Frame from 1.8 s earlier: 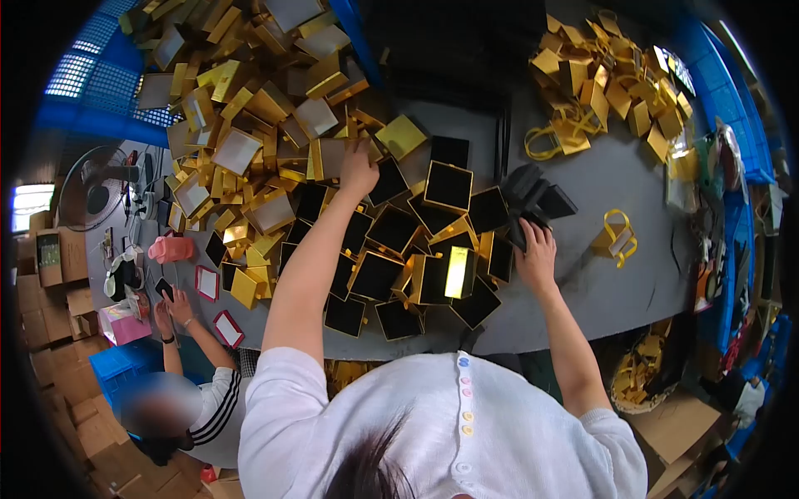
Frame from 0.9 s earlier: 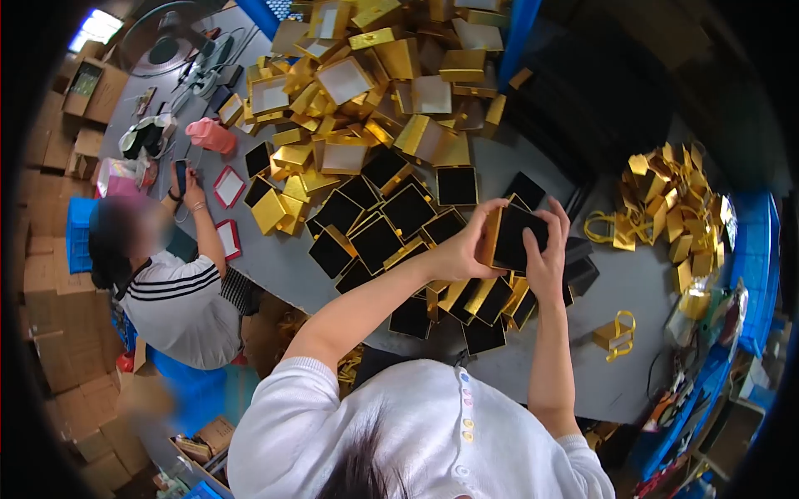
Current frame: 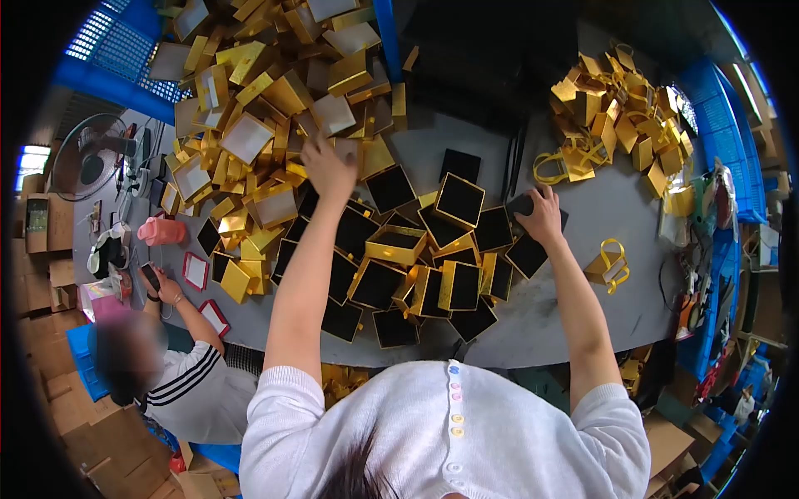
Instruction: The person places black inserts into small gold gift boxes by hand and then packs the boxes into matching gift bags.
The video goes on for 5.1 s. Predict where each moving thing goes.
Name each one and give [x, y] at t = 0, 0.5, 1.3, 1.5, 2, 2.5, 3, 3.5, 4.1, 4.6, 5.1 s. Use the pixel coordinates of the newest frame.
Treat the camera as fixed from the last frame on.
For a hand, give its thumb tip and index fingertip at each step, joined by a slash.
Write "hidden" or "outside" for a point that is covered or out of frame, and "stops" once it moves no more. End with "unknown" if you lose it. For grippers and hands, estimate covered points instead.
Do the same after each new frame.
small gold gift box: [340, 156] [441, 191] [453, 224] [452, 227] [455, 221] hidden hidden hidden hidden hidden hidden
small gold gift box: hidden hidden hidden hidden hidden [368, 144] [410, 181] [483, 252] [451, 245] [442, 240] [442, 240]
small gold gift box: hidden hidden hidden hidden hidden hidden hidden hidden hidden [330, 164] [428, 187]
stack of black foam inserts: [527, 207] [503, 199] [463, 214] [460, 222] [516, 202] [524, 222] [525, 254] [495, 247] [450, 244] [442, 240] [442, 240]
stack of black foam inserts: hidden hidden hidden hidden hidden hidden [537, 218] [537, 218] [537, 218] [536, 214] [501, 197]
left hand: [352, 151]/[329, 136] [433, 180]/[420, 146] [439, 190]/[445, 179] [436, 185]/[446, 186] [435, 194]/[436, 190] [391, 146]/[372, 137] [445, 186]/[435, 142] [492, 300]/[506, 215] [470, 260]/[459, 205] [350, 170]/[333, 164] [423, 221]/[417, 215]
right hand: [523, 217]/[528, 188] [532, 186]/[521, 179] [481, 201]/[488, 183] [470, 219]/[476, 200] [525, 218]/[511, 192] [508, 256]/[528, 221] [538, 263]/[526, 231] [476, 289]/[494, 254] [477, 270]/[497, 222] [531, 219]/[542, 202] [525, 193]/[531, 177]

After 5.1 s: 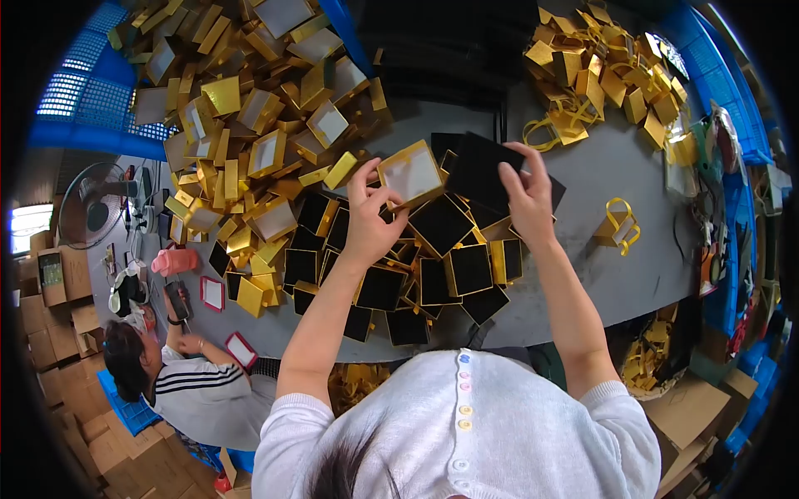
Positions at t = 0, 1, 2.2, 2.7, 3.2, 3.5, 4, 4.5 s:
small gold gift box: [409, 175] [470, 202] hidden hidden hidden hidden hidden hidden
small gold gift box: hidden [384, 170] [455, 173] [447, 173] [437, 176] [436, 203] stops
stack of black foam inserts: [484, 172] [471, 201] hidden hidden hidden hidden hidden hidden
black foam insert: hidden [550, 191] [453, 170] [447, 168] [437, 175] [437, 201] stops
stack of black foam inserts: hidden hidden hidden hidden hidden hidden [483, 43] [491, 121]
left hand: [411, 210]/[403, 204] [479, 245]/[450, 163] [438, 149]/[444, 131] [426, 148]/[434, 135] [415, 154]/[426, 144] [402, 94]/[389, 57] [445, 3]/outside outside
right hand: [506, 163]/[511, 146] [491, 175]/[491, 152] [461, 202]/[466, 154] [455, 195]/[447, 154] [464, 152]/[462, 118] [481, 43]/[506, 56] [454, 24]/[465, 39] [501, 109]/[501, 119]

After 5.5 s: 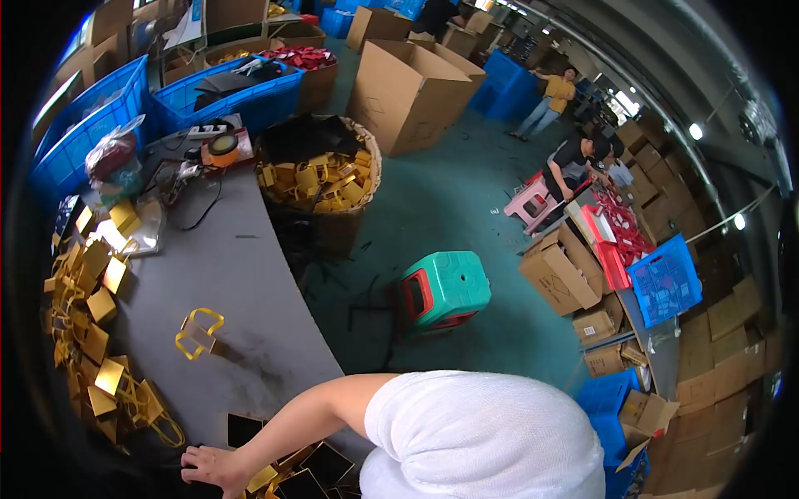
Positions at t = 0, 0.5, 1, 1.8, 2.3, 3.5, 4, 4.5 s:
small gold gift box: hidden hidden [317, 414] [370, 353] [366, 371] [382, 338] [387, 361] [390, 394]
black foam insert: hidden hidden [296, 374] [369, 351] [366, 370] [382, 337] [387, 361] [390, 394]

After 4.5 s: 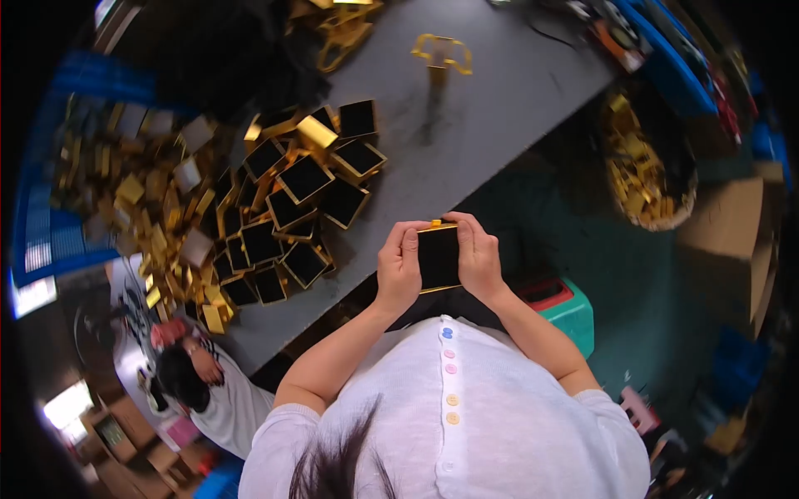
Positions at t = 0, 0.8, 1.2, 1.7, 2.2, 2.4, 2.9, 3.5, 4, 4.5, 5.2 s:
small gold gift box: [438, 257] [282, 203] [262, 200] [262, 200] hidden hidden hidden hidden hidden hidden hidden
small gold gift box: hidden hidden [182, 254] [190, 206] [226, 161] [226, 153] [210, 154] [209, 152] [232, 158] [220, 169] hidden
stack of black foam inserts: hidden hidden [219, 127] [266, 97] [197, 124] [196, 153] [163, 147] [162, 128] [193, 105] [237, 92] [178, 173]
black foam insert: [438, 257] [281, 202] [262, 200] [262, 200] hidden hidden hidden hidden hidden hidden hidden
left hand: [417, 228]/[431, 227] [248, 267]/[214, 275] [187, 255]/[182, 257] [183, 215]/[177, 222] [209, 166]/[203, 156] [204, 147]/[214, 135] [191, 156]/[196, 146] [193, 152]/[192, 141] [215, 148]/[214, 149] [190, 180]/[184, 186] [178, 172]/[197, 154]
right hand: [465, 221]/[451, 211] [243, 237]/[243, 230] [223, 161]/[221, 151] [283, 103]/[263, 81] [221, 135]/[204, 100] [235, 164]/[192, 148] [192, 154]/[170, 123] [186, 140]/[168, 104] [202, 93]/[208, 72] [246, 78]/[252, 66] [210, 187]/[175, 172]

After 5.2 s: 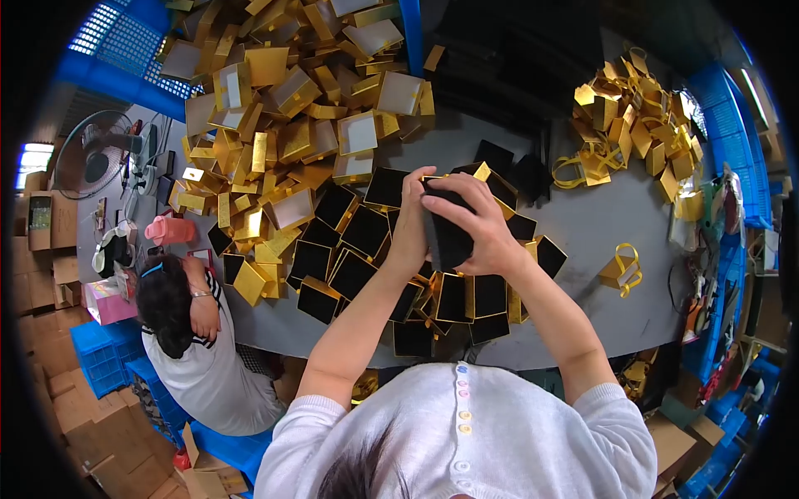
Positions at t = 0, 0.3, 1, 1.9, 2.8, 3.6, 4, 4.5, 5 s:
small gold gift box: [444, 218] [464, 216] [429, 195] hidden hidden hidden hidden hidden hidden
small gold gift box: [358, 132] [358, 132] [356, 131] [434, 213] [433, 190] hidden hidden hidden hidden
small gold gift box: hidden hidden hidden [347, 174] [360, 148] [454, 219] [429, 190] hidden hidden
small gold gift box: [399, 94] [399, 94] [399, 94] [399, 94] [399, 94] [399, 94] [399, 94] [420, 158] [503, 203]
stack of black foam inserts: [449, 227] [522, 190] [515, 187] [466, 210] [484, 200] [454, 218] [429, 189] hidden hidden
stack of black foam inserts: [531, 177] [531, 177] [531, 177] [531, 177] [531, 177] [531, 177] [526, 174] [556, 164] [590, 195]
left hand: [415, 184]/[441, 174] [458, 202]/[451, 180] [358, 128]/[357, 111] [420, 193]/[419, 177] [347, 148]/[340, 143] [463, 203]/[450, 172] [388, 103]/[357, 76] [422, 152]/[412, 110] [499, 173]/[508, 167]
right hand: [441, 252]/[429, 199] [528, 210]/[543, 145] [526, 187]/[528, 158] [443, 243]/[460, 168] [474, 221]/[489, 174] [486, 216]/[473, 188] [527, 195]/[535, 153] [539, 185]/[567, 141] [594, 228]/[574, 163]

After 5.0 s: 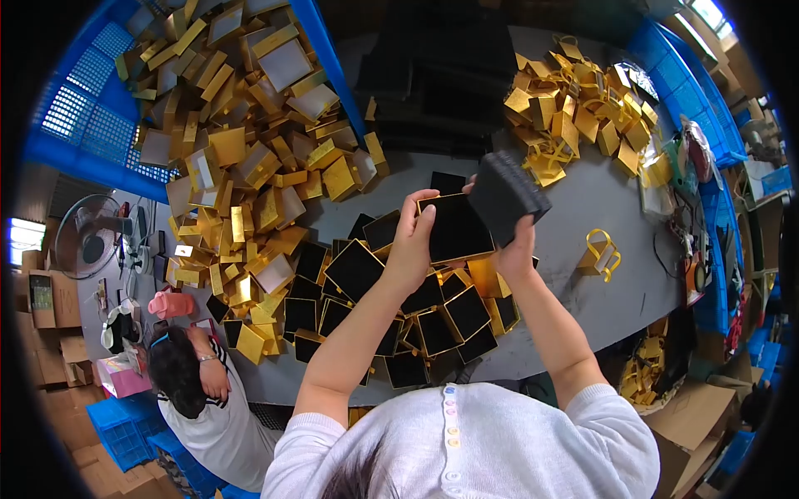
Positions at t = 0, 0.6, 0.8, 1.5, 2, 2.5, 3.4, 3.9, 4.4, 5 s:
small gold gift box: [454, 227] [383, 225] [383, 225] hidden hidden hidden hidden hidden hidden hidden
small gold gift box: [365, 166] [371, 152] [380, 166] [424, 263] [410, 270] [415, 241] hidden hidden hidden hidden
small gold gift box: hidden hidden hidden hidden hidden hidden [324, 202] [402, 235] [361, 249] [361, 249]
small gold gift box: hidden hidden hidden [346, 165] [346, 165] [346, 165] [346, 165] [346, 165] [346, 165] [374, 179]
stack of black foam inserts: [507, 197] [438, 225] [448, 225] [434, 258] [418, 272] [470, 203] [420, 212] [404, 234] [361, 249] [361, 249]
black foam insert: hidden hidden hidden [450, 182] [450, 182] [450, 182] [450, 182] [450, 182] [452, 180] [432, 166]
left hand: [428, 202]/[439, 194] [380, 148]/[369, 156] [388, 173]/[380, 177] [427, 294]/[422, 219] [397, 246]/[391, 219] [441, 252]/[380, 187] [307, 189]/[305, 171] [385, 200]/[398, 185] [332, 167]/[324, 171] [353, 179]/[345, 149]
right hand: [514, 225]/[490, 173] [435, 242]/[441, 203] [450, 245]/[450, 202] [437, 283]/[422, 230] [424, 312]/[406, 246] [502, 204]/[459, 179] [409, 233]/[417, 184] [404, 245]/[394, 194] [459, 183]/[463, 163] [433, 162]/[439, 142]

